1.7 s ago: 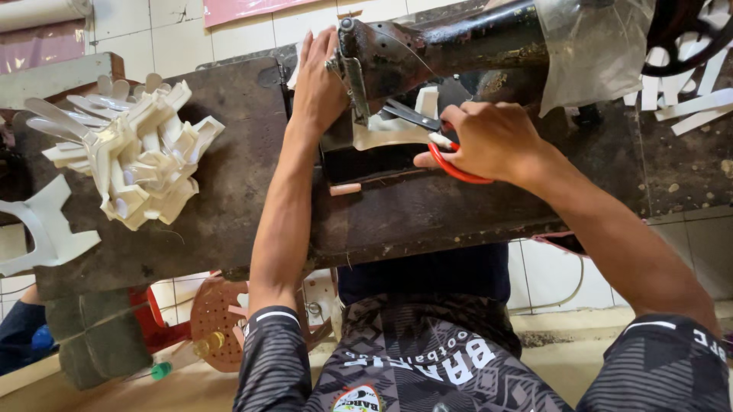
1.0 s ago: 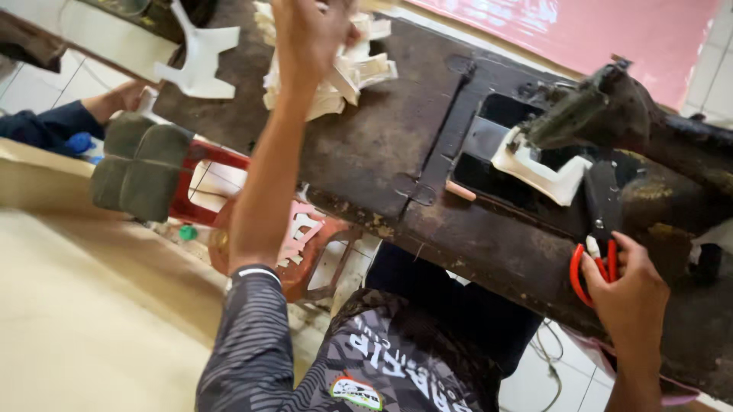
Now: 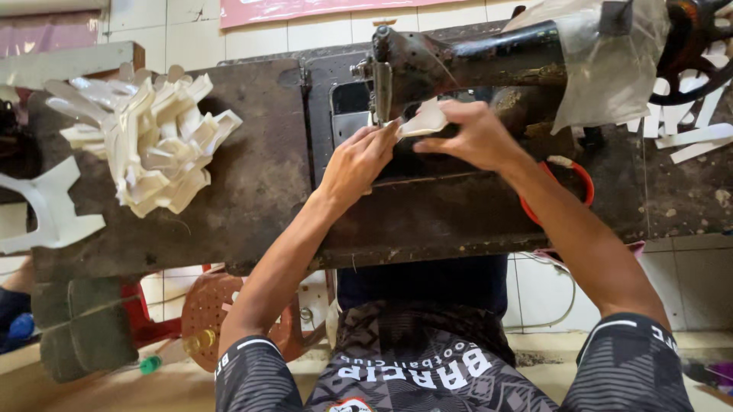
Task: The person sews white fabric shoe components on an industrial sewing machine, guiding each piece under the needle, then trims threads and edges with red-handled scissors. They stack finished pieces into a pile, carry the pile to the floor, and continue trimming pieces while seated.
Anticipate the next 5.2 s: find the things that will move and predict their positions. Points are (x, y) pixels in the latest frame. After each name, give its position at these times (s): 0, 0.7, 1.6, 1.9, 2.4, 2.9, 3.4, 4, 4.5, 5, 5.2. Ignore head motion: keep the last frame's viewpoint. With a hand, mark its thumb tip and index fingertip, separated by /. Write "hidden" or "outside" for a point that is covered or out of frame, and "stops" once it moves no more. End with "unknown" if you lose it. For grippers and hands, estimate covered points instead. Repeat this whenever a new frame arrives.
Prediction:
white U-shaped shoe piece: (412, 126) (425, 128) (406, 139) (405, 140) (406, 143) (398, 156) (392, 153) (390, 148) (389, 142) stops
left hand: (389, 149)/(394, 122) (418, 143)/(422, 122) (414, 172)/(419, 142) (410, 172)/(416, 144) (400, 178)/(406, 151) (381, 179)/(389, 163) (373, 166)/(380, 157) (386, 184)/(388, 169) (383, 181)/(394, 159) (376, 172)/(392, 151) (377, 164)/(393, 146)
right hand: (417, 155)/(417, 123) (416, 142)/(423, 129) (407, 106)/(403, 98) (408, 114)/(438, 128) (407, 114)/(414, 125) (407, 114)/(408, 119) (420, 165)/(440, 167) (416, 187)/(411, 175) (420, 174)/(414, 162) (420, 167)/(413, 153) (419, 168)/(411, 152)

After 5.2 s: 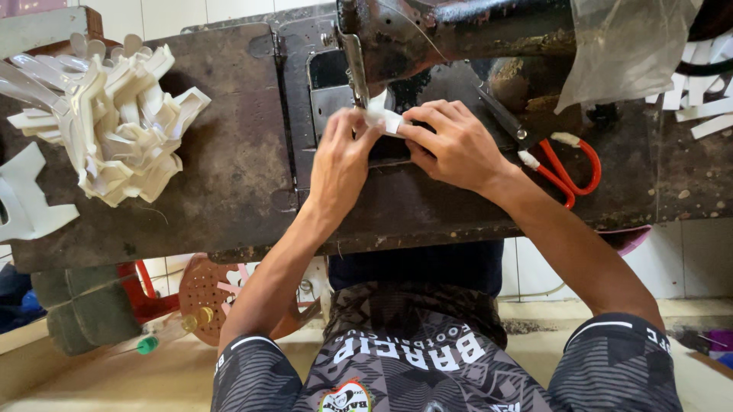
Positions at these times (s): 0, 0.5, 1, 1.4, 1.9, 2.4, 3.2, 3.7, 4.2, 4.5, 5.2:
white U-shaped shoe piece: (380, 114) (386, 100) (377, 106) (367, 108) (321, 82) (326, 125) (316, 71) (315, 64) (319, 66) (317, 62) (329, 127)
left hand: (365, 141)/(382, 122) (360, 137)/(364, 124) (364, 125)/(348, 92) (358, 115)/(351, 83) (354, 130)/(343, 110) (370, 134)/(354, 118) (349, 110)/(336, 96) (343, 104)/(335, 85) (308, 71)/(285, 46) (306, 66)/(283, 38) (364, 166)/(355, 136)
right hand: (411, 145)/(401, 128) (399, 159)/(384, 143) (390, 91)/(398, 91) (394, 79)/(414, 101) (391, 79)/(391, 87) (389, 80)/(400, 97) (533, 96)/(529, 80) unknown

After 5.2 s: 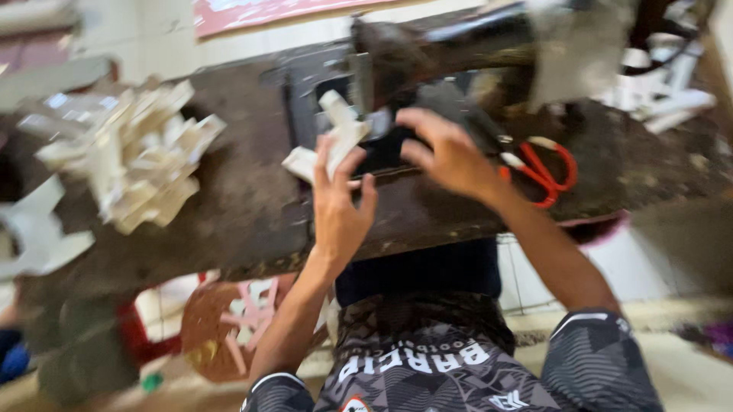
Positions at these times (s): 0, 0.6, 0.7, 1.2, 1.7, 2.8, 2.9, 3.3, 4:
white U-shaped shoe piece: (336, 143) (341, 156) (341, 156) (341, 156) (341, 156) (341, 156) (341, 156) (351, 130) (339, 124)
long white strap: hidden (663, 111) (663, 111) (665, 115) (626, 161) (464, 206) (487, 196) (494, 196) (494, 196)
small white fabric tab: hidden hidden hidden (699, 110) (655, 147) (587, 137) (546, 155) (420, 139) (368, 134)
left hand: (368, 177)/(359, 150) (556, 194)/(576, 184) (566, 193)/(586, 184) (569, 194)/(584, 187) (630, 164)/(633, 149) (467, 190)/(462, 190) (469, 189)/(469, 179) (364, 151)/(361, 131) (362, 161)/(360, 147)
right hand: (404, 148)/(400, 117) (681, 107)/(726, 89) (673, 98)/(716, 82) (685, 107)/(709, 99) (661, 165)/(687, 148) (603, 137)/(611, 140) (566, 153)/(579, 156) (427, 139)/(426, 128) (376, 132)/(381, 123)

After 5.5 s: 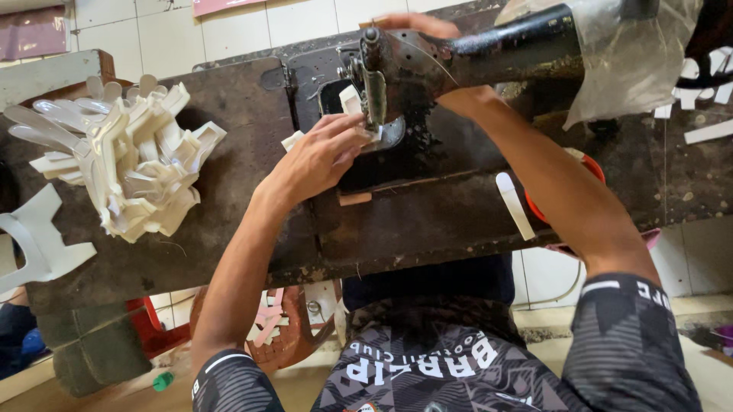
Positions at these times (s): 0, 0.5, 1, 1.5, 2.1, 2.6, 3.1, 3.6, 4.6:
white U-shaped shoe piece: (338, 117) (342, 117) (366, 167) (404, 159) (405, 144) (399, 123) (337, 88) (346, 126) (395, 158)
left hand: (353, 157)/(367, 139) (356, 155)/(366, 137) (384, 164)/(369, 139) (395, 167)/(377, 140) (361, 144)/(354, 125) (382, 167)/(361, 129) (358, 139)/(358, 116) (371, 163)/(359, 136) (367, 136)/(347, 135)
right hand: (399, 51)/(377, 28) (403, 95)/(398, 65) (404, 105)/(405, 105) (406, 94)/(396, 87) (400, 97)/(400, 103) (402, 95)/(394, 88) (400, 97)/(392, 90) (403, 96)/(400, 97) (639, 26)/outside

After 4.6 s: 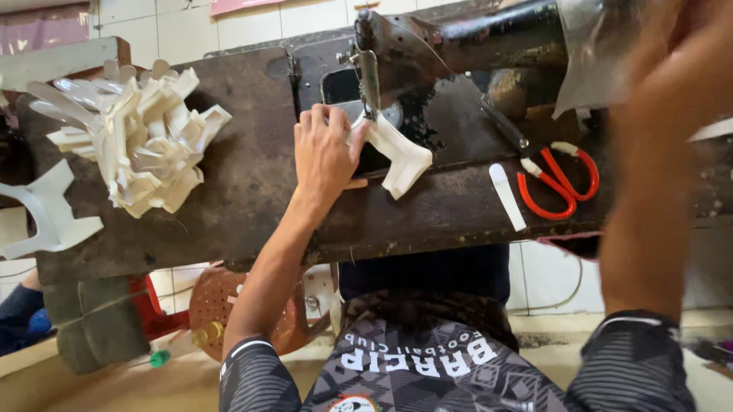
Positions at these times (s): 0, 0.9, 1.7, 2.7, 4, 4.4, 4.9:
white U-shaped shoe piece: (392, 147) (396, 151) (347, 162) (328, 127) (327, 110) (330, 101) (327, 91)
long white strap: (507, 197) (507, 197) (507, 197) (412, 113) (403, 107) (403, 112) (394, 117)
small white fabric tab: (360, 124) (365, 129) (314, 149) (309, 114) (312, 97) (318, 84) (321, 74)
left hand: (365, 125)/(346, 123) (362, 143)/(350, 150) (308, 158)/(287, 158) (374, 155)/(370, 138) (368, 150)/(376, 120) (366, 144)/(370, 121) (362, 138)/(366, 124)
right hand: (628, 19)/outside outside (662, 110)/(715, 94) (400, 114)/(399, 112) (682, 15)/(705, 0) (542, 96)/(542, 83) (417, 112)/(438, 117)

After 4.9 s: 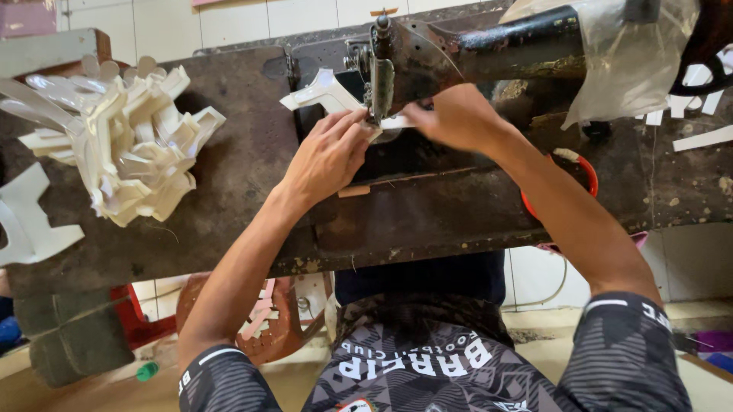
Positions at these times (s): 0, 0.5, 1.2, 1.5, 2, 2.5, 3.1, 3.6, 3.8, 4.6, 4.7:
white U-shaped shoe piece: (330, 95) (332, 96) (331, 94) (330, 95) (330, 92) (330, 90) (377, 150) (380, 147) (380, 145) stops
long white strap: (396, 121) (392, 120) (392, 119) (392, 118) (411, 112) (411, 113) hidden hidden hidden hidden hidden
left hand: (365, 144)/(370, 130) (366, 141)/(366, 130) (362, 140)/(365, 129) (362, 140)/(365, 130) (362, 142)/(362, 130) (363, 138)/(366, 111) (367, 150)/(372, 132) (366, 145)/(371, 130) (365, 142)/(370, 129) (364, 139)/(369, 112) (364, 139)/(368, 114)
right hand: (418, 116)/(439, 121) (411, 128)/(402, 120) (411, 126)/(402, 118) (408, 122)/(398, 114) (408, 74)/(409, 55) (399, 78)/(408, 34) (401, 79)/(398, 42) (403, 86)/(399, 82) (403, 86)/(394, 71) stops

